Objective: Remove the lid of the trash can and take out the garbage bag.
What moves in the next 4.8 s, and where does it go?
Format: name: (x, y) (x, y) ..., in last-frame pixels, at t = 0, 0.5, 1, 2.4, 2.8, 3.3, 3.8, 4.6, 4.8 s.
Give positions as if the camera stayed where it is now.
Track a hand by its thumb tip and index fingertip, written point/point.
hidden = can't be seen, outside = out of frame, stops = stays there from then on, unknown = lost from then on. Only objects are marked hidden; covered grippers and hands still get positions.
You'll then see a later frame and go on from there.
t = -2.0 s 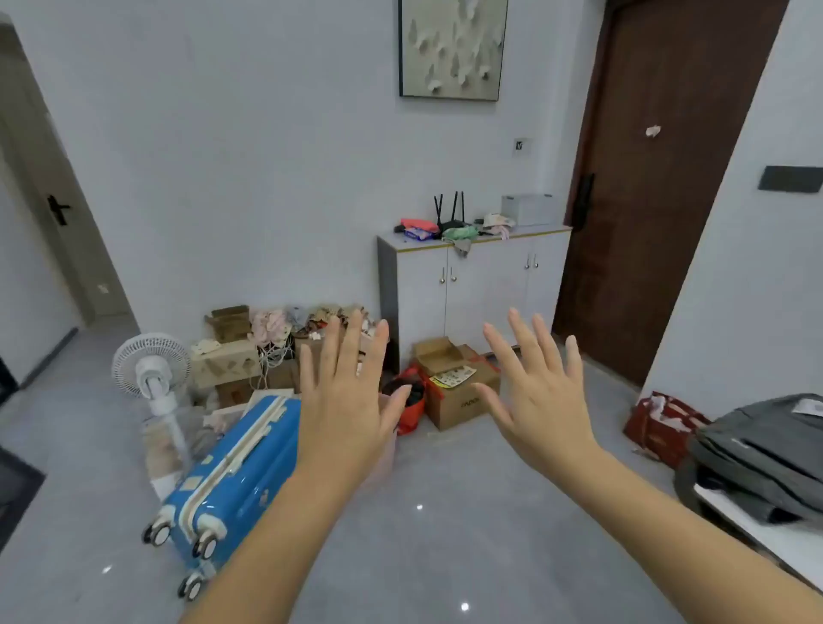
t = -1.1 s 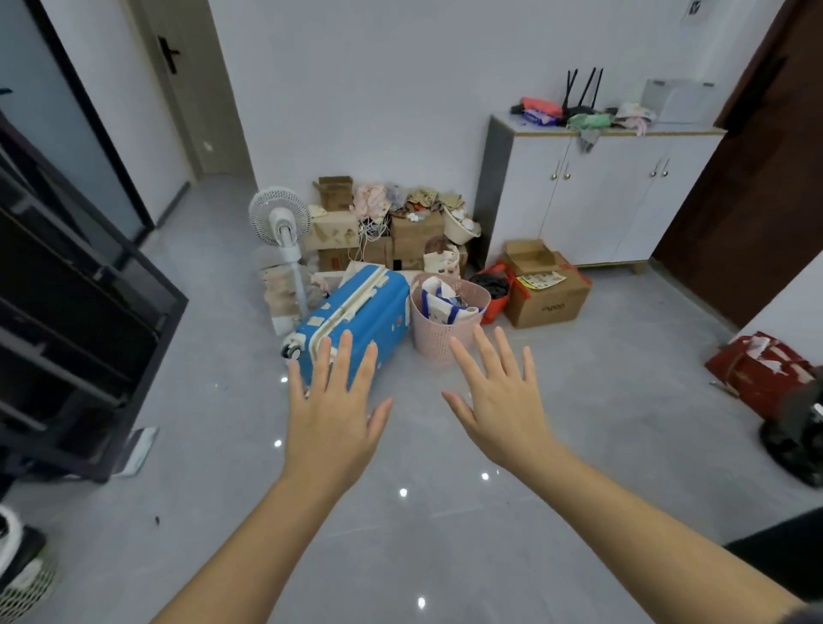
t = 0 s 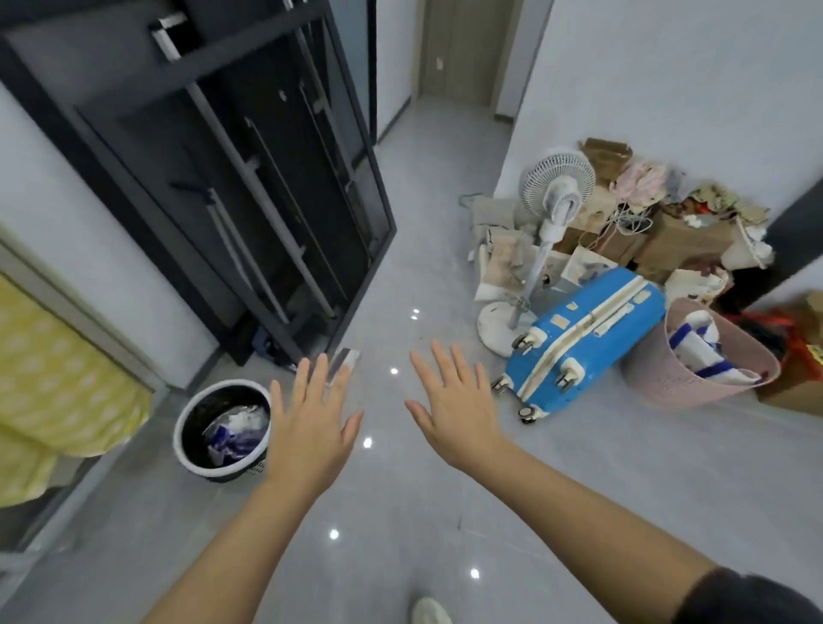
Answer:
white plastic trash can rim ring: (226, 428) (226, 428) (226, 428) (290, 414) (341, 444) (344, 458) (344, 444) (319, 450) (319, 450)
left hand: (357, 411)/(341, 365) (173, 420)/(177, 387) (195, 426)/(186, 411) (249, 423)/(247, 418) (305, 444)/(301, 440) (306, 462)/(310, 464) (315, 454)/(316, 452) (257, 465)/(260, 458) (248, 479)/(244, 472)
right hand: (410, 395)/(417, 349) (236, 410)/(256, 375) (248, 422)/(262, 400) (335, 424)/(341, 407) (376, 462)/(383, 456) (376, 472)/(379, 466) (369, 462)/(382, 455) (272, 441)/(268, 444) (271, 448)/(266, 448)

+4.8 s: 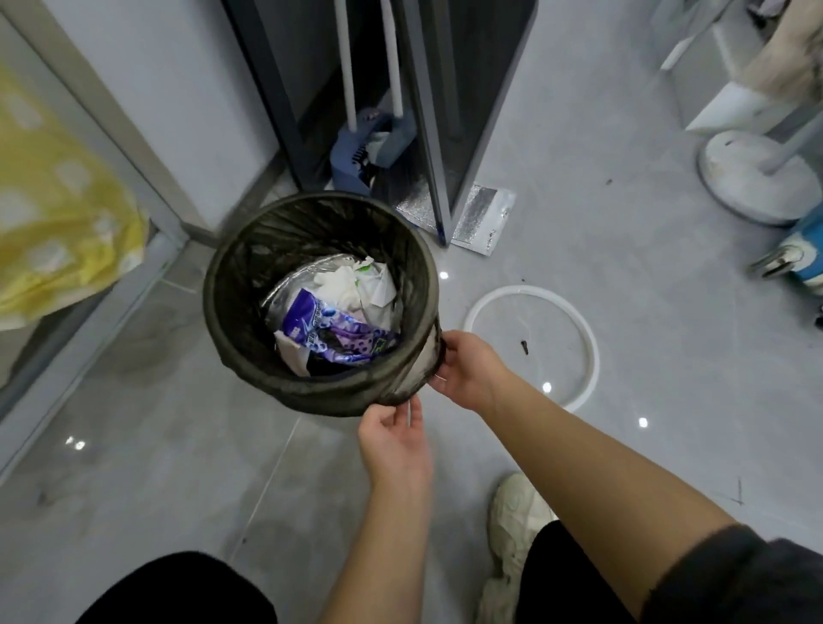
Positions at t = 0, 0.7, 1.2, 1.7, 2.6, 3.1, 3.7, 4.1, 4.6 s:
black garbage bag with trash: (324, 304) (329, 301) (339, 302) (346, 329) (342, 328) (333, 340) (330, 353) (342, 357) (336, 367)
left hand: (399, 408)/(396, 393) (224, 361)/(225, 352) (219, 325)/(214, 331) (183, 340)/(198, 322) (196, 245)/(198, 267) (215, 339)/(193, 333) (229, 323)/(247, 342) (283, 298)/(297, 295) (283, 296)/(281, 292)
right hand: (435, 343)/(425, 340) (437, 290)/(437, 290) (425, 277)/(437, 282) (481, 273)/(462, 259) (429, 220)/(433, 241) (428, 287)/(469, 285) (369, 303)/(405, 320) (273, 378)/(264, 318) (271, 330)/(311, 345)

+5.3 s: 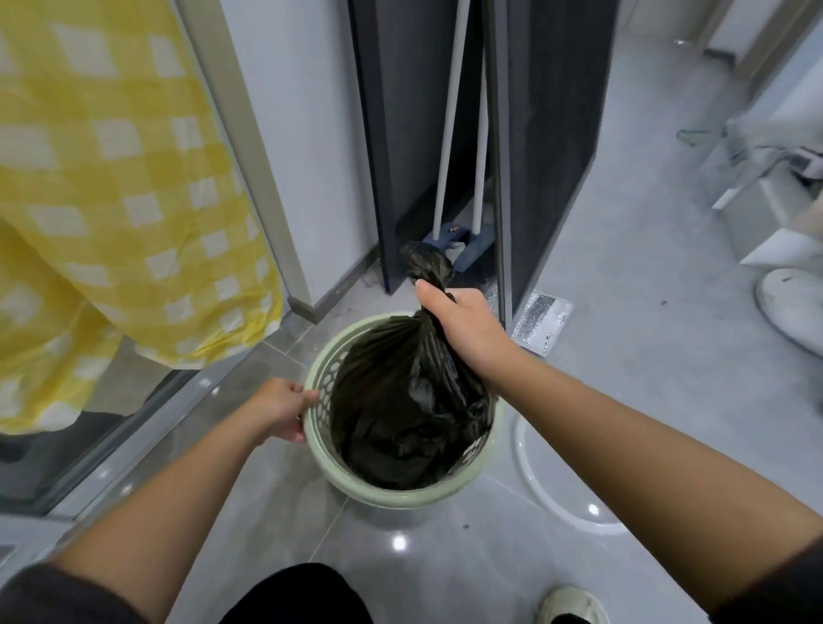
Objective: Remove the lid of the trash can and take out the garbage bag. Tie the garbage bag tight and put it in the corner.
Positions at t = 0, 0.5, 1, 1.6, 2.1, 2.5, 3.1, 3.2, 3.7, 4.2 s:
white plastic trash can rim ring: (583, 466) (583, 466) (579, 460) (577, 454) (572, 445) (586, 430) (502, 336) (468, 330) (382, 379) (379, 387)
black garbage bag with trash: (411, 392) (537, 322) (663, 457) (652, 471) (638, 464) (649, 445) (653, 447) (637, 445) (543, 453) (508, 476)
left hand: (317, 393)/(312, 408) (360, 342)/(351, 322) (545, 414)/(549, 417) (533, 450)/(512, 446) (520, 433)/(506, 428) (539, 400)/(529, 400) (456, 309)/(448, 316) (416, 306)/(406, 318) (297, 386)/(290, 393) (294, 412)/(288, 424)
right hand: (416, 282)/(449, 314) (587, 136)/(581, 201) (709, 365)/(737, 402) (682, 412)/(694, 440) (672, 400)/(685, 430) (685, 382)/(701, 411) (699, 337)/(725, 365) (683, 335)/(711, 364) (556, 359)/(568, 387) (475, 394)/(504, 415)

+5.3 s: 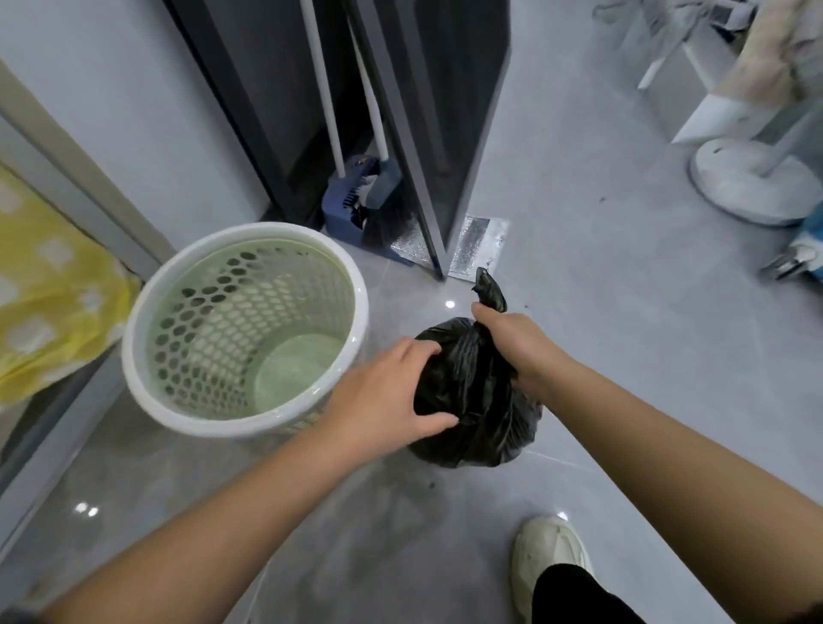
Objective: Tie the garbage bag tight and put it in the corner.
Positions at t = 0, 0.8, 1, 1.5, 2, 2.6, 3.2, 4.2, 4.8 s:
black garbage bag with trash: (473, 390) (477, 408) (489, 405) (477, 396) (479, 407) (445, 434) (481, 438) (491, 443) (480, 410)
left hand: (457, 414)/(443, 345) (502, 400)/(499, 345) (499, 378)/(511, 354) (469, 341)/(469, 343) (477, 358)/(480, 368) (477, 350)/(477, 348) (475, 370)/(483, 361) (473, 386)/(470, 386) (479, 364)/(458, 391)
right hand: (469, 307)/(465, 332) (509, 330)/(501, 358) (498, 328)/(495, 356) (544, 362)/(563, 326) (509, 346)/(493, 342) (482, 362)/(476, 377) (488, 372)/(477, 383) (475, 397)/(481, 411) (484, 391)/(495, 390)

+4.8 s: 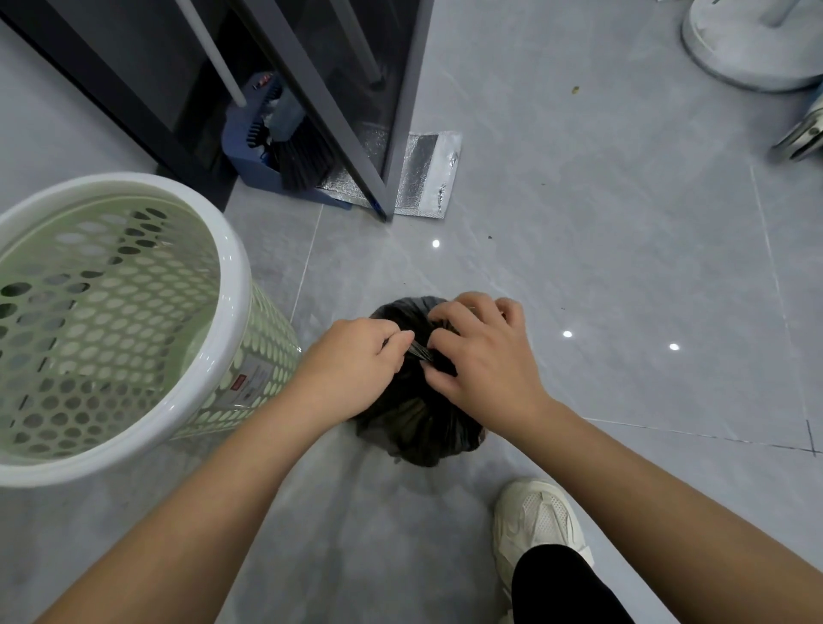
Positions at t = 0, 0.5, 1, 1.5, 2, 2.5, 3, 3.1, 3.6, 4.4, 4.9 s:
black garbage bag with trash: (419, 383) (422, 404) (420, 407) (403, 399) (417, 406) (426, 397) (390, 383) (398, 388) (415, 388) (391, 390) (397, 385)
left hand: (410, 326)/(386, 364) (395, 323)/(380, 359) (393, 326)/(370, 365) (390, 319)/(366, 357) (388, 316)/(364, 355) (381, 315)/(359, 354) (373, 313)/(352, 352) (374, 315)/(355, 352) (374, 319)/(354, 354) (368, 323)/(349, 357) (365, 325)/(349, 359)
right hand: (424, 357)/(441, 353) (410, 363)/(423, 352) (397, 361)/(418, 355) (397, 352)/(413, 350) (379, 353)/(391, 341) (385, 341)/(389, 326) (378, 345)/(394, 333) (378, 344)/(389, 338) (370, 346)/(382, 340) (386, 351)/(402, 347) (379, 355)/(401, 353)

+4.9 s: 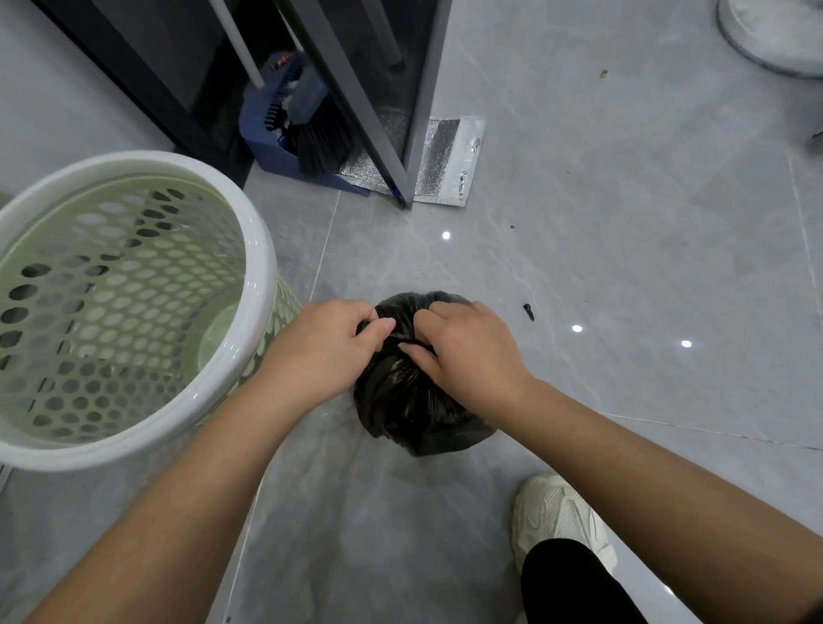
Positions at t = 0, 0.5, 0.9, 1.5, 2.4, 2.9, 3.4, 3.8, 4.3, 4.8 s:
black garbage bag with trash: (423, 376) (432, 390) (425, 382) (428, 371) (430, 402) (418, 370) (448, 394) (446, 388) (447, 337) (446, 341)
left hand: (392, 313)/(375, 347) (399, 322)/(385, 347) (395, 314)/(382, 336) (392, 309)/(380, 342) (391, 311)/(380, 332) (379, 327)/(367, 363) (389, 336)/(406, 322) (388, 360)/(363, 382) (447, 405)/(427, 430) (456, 421)/(441, 443)
right hand: (404, 344)/(427, 343) (406, 354)/(428, 350) (413, 338)/(430, 339) (414, 342)/(436, 344) (418, 327)/(415, 323) (422, 349)/(419, 351) (419, 355)/(432, 370) (436, 358)/(438, 362) (448, 330)/(437, 330) (468, 344)/(452, 356)

